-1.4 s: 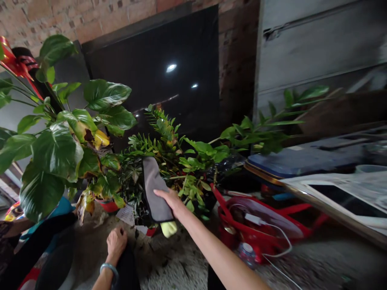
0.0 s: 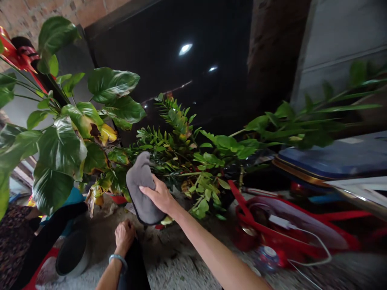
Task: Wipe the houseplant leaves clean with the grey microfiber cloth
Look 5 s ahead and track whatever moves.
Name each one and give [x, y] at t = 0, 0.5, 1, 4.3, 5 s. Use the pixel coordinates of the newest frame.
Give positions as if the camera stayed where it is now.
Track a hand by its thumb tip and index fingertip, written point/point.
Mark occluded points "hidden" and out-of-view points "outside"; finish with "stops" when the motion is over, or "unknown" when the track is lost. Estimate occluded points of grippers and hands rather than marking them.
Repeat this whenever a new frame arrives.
grey microfiber cloth: [144, 191] [147, 191] [155, 199] [165, 178] hidden
left hand: [130, 225]/[131, 228] [127, 226]/[128, 230] [128, 226]/[129, 229] [134, 254]/[137, 260] [141, 186]/[144, 182]
right hand: [141, 190]/[139, 181] [144, 187]/[142, 179] [150, 193]/[148, 184] [164, 177]/[165, 172] unknown

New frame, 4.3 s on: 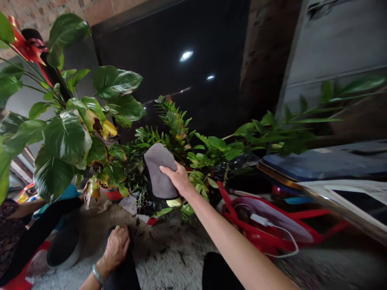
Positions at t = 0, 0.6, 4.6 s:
grey microfiber cloth: [161, 172] hidden [149, 201]
left hand: [128, 241]/[130, 247] [138, 180]/[141, 176] unknown

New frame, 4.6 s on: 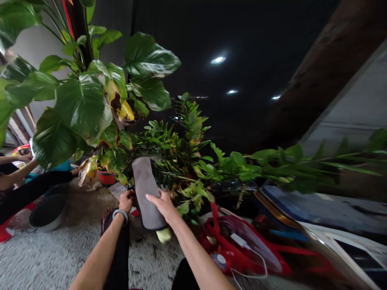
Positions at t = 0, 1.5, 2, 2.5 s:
grey microfiber cloth: [148, 195] [136, 182] [144, 181] [144, 181]
right hand: [147, 197]/[147, 193] [139, 189]/[139, 182] [145, 190]/[144, 184] [145, 189]/[144, 181]

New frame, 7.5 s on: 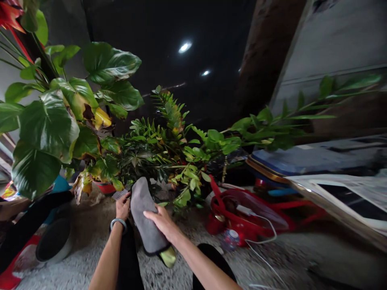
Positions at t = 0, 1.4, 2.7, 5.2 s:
grey microfiber cloth: [148, 217] [137, 196] [144, 247] [144, 193]
right hand: [145, 211]/[142, 206] [141, 201]/[137, 194] [141, 233]/[140, 229] [142, 191]/[144, 184]

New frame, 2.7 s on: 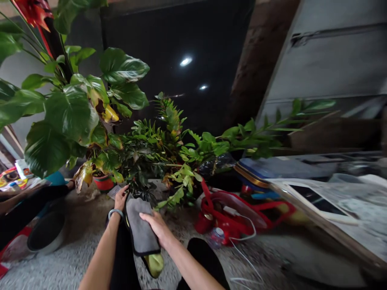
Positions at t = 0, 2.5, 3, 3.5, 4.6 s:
grey microfiber cloth: [142, 227] [145, 182] [140, 181] [146, 188] [167, 236]
right hand: [141, 215]/[138, 214] [143, 179]/[145, 175] [139, 178]/[140, 173] [144, 181]/[143, 178] [164, 223]/[162, 223]

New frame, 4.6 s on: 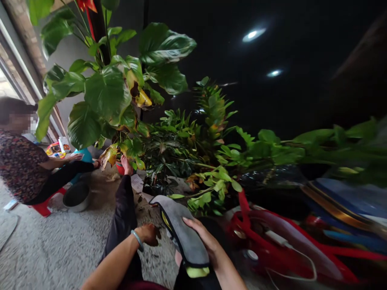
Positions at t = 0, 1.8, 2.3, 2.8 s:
grey microfiber cloth: [182, 231] [163, 189] [169, 183] [187, 185]
left hand: [158, 247]/[159, 242] [150, 185]/[157, 185] unknown
right hand: [182, 218]/[178, 218] [160, 181]/[161, 179] [166, 176]/[167, 174] [185, 175]/[186, 174]

